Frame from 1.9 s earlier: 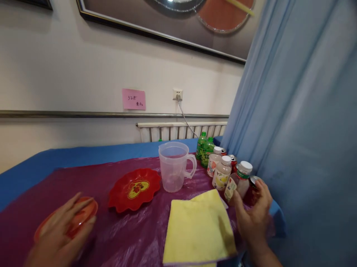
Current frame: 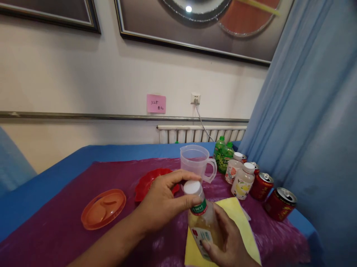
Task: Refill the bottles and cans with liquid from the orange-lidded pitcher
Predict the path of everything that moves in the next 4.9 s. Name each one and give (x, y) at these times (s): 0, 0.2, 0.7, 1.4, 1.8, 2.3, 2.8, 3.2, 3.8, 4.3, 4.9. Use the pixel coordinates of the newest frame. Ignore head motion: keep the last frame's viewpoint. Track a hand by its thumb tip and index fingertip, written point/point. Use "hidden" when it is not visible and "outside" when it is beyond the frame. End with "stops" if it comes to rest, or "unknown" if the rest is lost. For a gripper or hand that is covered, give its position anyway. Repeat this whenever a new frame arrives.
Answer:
clear bottle with green neck band: (204, 227) (206, 216) (207, 224) (233, 177) (226, 154) (210, 148) (196, 157) (197, 156) (199, 146) (202, 144) (207, 143)
white bottle cap: (192, 188) (194, 181) (200, 188) (164, 197) (152, 231) (149, 230) (148, 232) (147, 232) (148, 231) (144, 235) (148, 220)
left hand: (200, 199)/(200, 181) (208, 188)/(200, 173) (203, 197)/(213, 183) (170, 201)/(168, 189) (158, 234)/(158, 222) (153, 233)/(154, 220) (152, 235)/(154, 222) (152, 236)/(154, 222) (154, 234)/(154, 220) (151, 234)/(150, 222) (154, 223)/(153, 210)
right hand: (203, 243)/(205, 206) (202, 227)/(211, 199) (204, 236)/(213, 207) (231, 193)/(234, 168) (234, 162)/(227, 147) (220, 144)/(206, 141) (193, 156)/(189, 156) (194, 153)/(193, 154) (198, 147)/(194, 148) (205, 144)/(197, 143) (213, 151)/(209, 136)

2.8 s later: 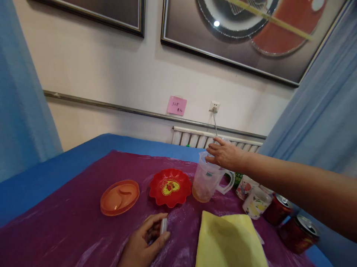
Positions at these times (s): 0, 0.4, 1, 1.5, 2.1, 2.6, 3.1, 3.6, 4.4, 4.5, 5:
clear bottle with green neck band: (215, 162) (217, 162) (222, 153) (228, 152) (235, 151) (182, 207) (196, 201) (205, 199) (211, 204) (211, 203) (206, 203)
white bottle cap: (163, 226) (164, 228) (167, 233) (162, 237) (173, 221) (157, 186) (190, 189) (194, 184) (201, 179) (201, 177) (199, 171)
left hand: (168, 231)/(167, 218) (169, 231)/(168, 218) (170, 230)/(168, 216) (168, 229)/(164, 217) (174, 218)/(170, 206) (159, 194)/(152, 172) (179, 200)/(180, 182) (182, 195)/(189, 174) (186, 172)/(185, 158) (185, 170)/(184, 158) (189, 174)/(184, 158)
right hand: (213, 160)/(208, 159) (215, 158)/(213, 159) (219, 152)/(215, 153) (228, 151)/(219, 149) (236, 160)/(234, 144) (169, 220)/(175, 192) (182, 219)/(186, 191) (185, 218)/(191, 190) (184, 227)/(188, 195) (184, 225)/(190, 194) (184, 227)/(186, 193)

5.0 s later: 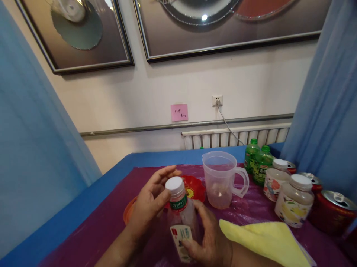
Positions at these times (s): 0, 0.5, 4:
clear bottle with green neck band: (182, 224) (191, 219) (128, 164)
clear bottle with yellow fruit label: (294, 202) (294, 202) (237, 252)
white bottle cap: (175, 185) (188, 172) (122, 150)
white bottle cap: (301, 182) (301, 182) (224, 198)
left hand: (170, 189)/(173, 169) (175, 200)/(181, 174) (239, 223)/(239, 218)
right hand: (183, 244)/(184, 205) (189, 231)/(191, 196) outside/(243, 235)

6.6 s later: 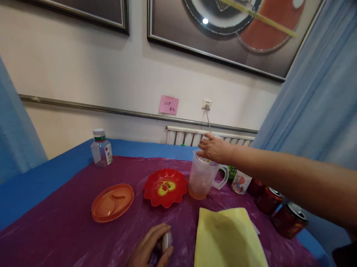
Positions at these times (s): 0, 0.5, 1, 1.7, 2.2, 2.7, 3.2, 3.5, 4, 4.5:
clear bottle with yellow fruit label: (208, 154) (210, 148) (218, 144) (172, 200) (173, 202) (172, 206) (171, 204) (171, 202) (171, 203) (173, 206)
white bottle cap: hidden hidden (166, 230) (159, 191) (157, 198) (156, 201) (151, 201) (150, 201) (153, 201) (158, 204)
right hand: (206, 154)/(201, 156) (210, 150)/(206, 151) (220, 151)/(218, 138) (178, 214)/(183, 187) (183, 210)/(189, 187) (180, 216)/(187, 189) (187, 210)/(191, 187) (187, 209)/(192, 185) (185, 211)/(192, 186) (182, 214)/(190, 189)

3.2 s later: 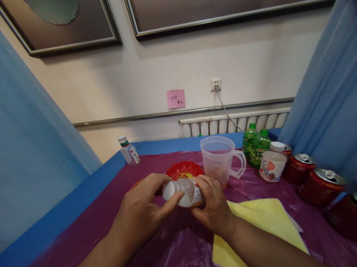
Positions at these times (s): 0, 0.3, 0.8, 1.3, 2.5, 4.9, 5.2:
clear bottle with yellow fruit label: (188, 192) (188, 191) (188, 192) (190, 194) (186, 209) (119, 161) (119, 161)
white bottle cap: (170, 191) (169, 190) (171, 190) (175, 193) (174, 194) (112, 148) (112, 148)
white bottle cap: (277, 146) (277, 146) (277, 146) (277, 146) (277, 146) (276, 143) (293, 149)
left hand: (179, 192)/(173, 184) (174, 192)/(175, 179) (180, 196)/(178, 180) (175, 200)/(190, 191) (173, 213)/(175, 166) unknown
right hand: (195, 201)/(194, 180) (195, 200)/(195, 178) (194, 202)/(194, 179) (190, 205)/(192, 182) (187, 234)/(184, 192) (261, 161)/(273, 160) (265, 175)/(274, 168)

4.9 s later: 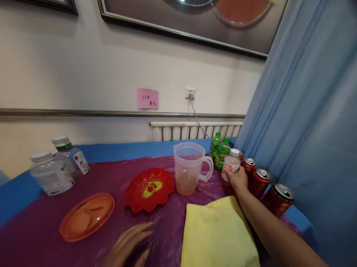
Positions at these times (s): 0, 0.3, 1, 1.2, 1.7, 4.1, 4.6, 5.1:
clear bottle with pink fruit label: (230, 167) (235, 175) outside outside (181, 261) (186, 151) (193, 148) (207, 129)
white bottle cap: (235, 152) (246, 157) (176, 264) (173, 255) (171, 228) hidden hidden hidden
right hand: (225, 168)/(233, 166) (229, 180)/(235, 173) outside/(167, 258) outside/(171, 250) outside/(177, 237) (186, 152)/(180, 153) (197, 145)/(187, 145) (200, 138)/(208, 131)

